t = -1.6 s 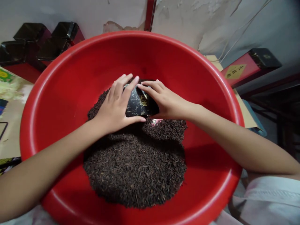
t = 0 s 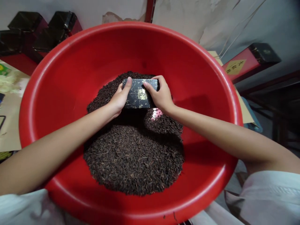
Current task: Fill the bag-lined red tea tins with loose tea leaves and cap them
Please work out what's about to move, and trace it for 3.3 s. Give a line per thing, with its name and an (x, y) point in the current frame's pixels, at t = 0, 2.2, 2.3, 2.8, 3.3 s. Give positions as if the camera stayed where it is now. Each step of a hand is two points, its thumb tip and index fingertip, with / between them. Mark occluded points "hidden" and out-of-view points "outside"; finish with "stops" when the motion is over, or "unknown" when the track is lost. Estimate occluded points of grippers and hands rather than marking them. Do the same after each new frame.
red tea tin: (140, 101) outside outside (235, 105) (242, 93)
black tin lid: (140, 93) hidden outside (270, 96) (278, 78)

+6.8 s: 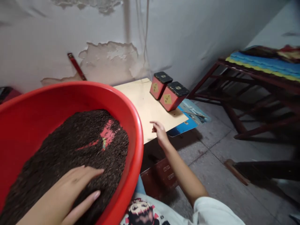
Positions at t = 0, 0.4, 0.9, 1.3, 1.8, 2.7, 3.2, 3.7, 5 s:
red tea tin: hidden outside outside outside outside outside hidden outside (67, 133)
black tin lid: hidden hidden hidden hidden hidden hidden hidden outside (72, 138)
right hand: (154, 123)/(151, 123) (101, 137)/(94, 141) (86, 141)/(86, 143) (81, 148)/(84, 141) (59, 168)/(63, 165) outside outside outside (92, 123)/(85, 118)

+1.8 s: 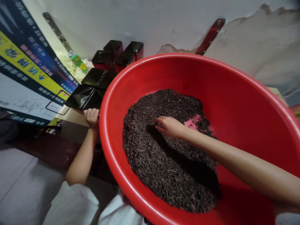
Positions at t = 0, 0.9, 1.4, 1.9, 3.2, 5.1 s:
red tea tin: (95, 103) (91, 112) (41, 163) (151, 116) (190, 104) (180, 115)
black tin lid: hidden hidden hidden (160, 140) (197, 112) (165, 98)
clear plastic liner bag: hidden hidden (45, 159) hidden hidden (171, 122)
left hand: (101, 111)/(97, 118) (102, 122)/(101, 124) unknown
right hand: (156, 126)/(154, 124) (102, 98)/(100, 96) (74, 132)/(78, 132) (185, 100)/(185, 111) (205, 107)/(194, 96) (195, 110)/(189, 107)

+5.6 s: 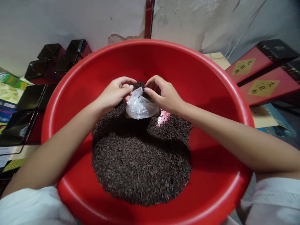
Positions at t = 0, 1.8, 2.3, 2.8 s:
clear plastic liner bag: (141, 104) (138, 89) (151, 117) (155, 147)
left hand: (133, 88)/(138, 85) (141, 87)/(141, 80) (171, 156)/(168, 152) (119, 86)/(129, 72)
right hand: (145, 91)/(144, 92) (156, 91)/(159, 85) (166, 123)/(162, 137) (160, 120)/(151, 89)

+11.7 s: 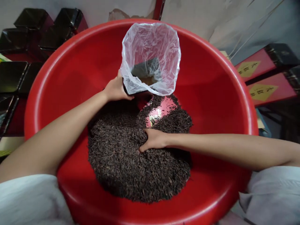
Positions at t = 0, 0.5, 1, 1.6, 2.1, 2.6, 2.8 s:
red tea tin: (141, 83) hidden hidden (145, 95) (141, 82) (148, 89) (148, 90)
clear plastic liner bag: (150, 60) hidden hidden (165, 91) (135, 46) (164, 69) (167, 71)
handful of dark tea leaves: (139, 139) (141, 142) (182, 125) (158, 102) hidden hidden hidden
right hand: (138, 153)/(139, 139) (131, 153)/(131, 148) (169, 108)/(151, 113) (159, 83)/(150, 85) (141, 134)/(140, 129) (142, 123)/(145, 113) (135, 143)/(137, 124)

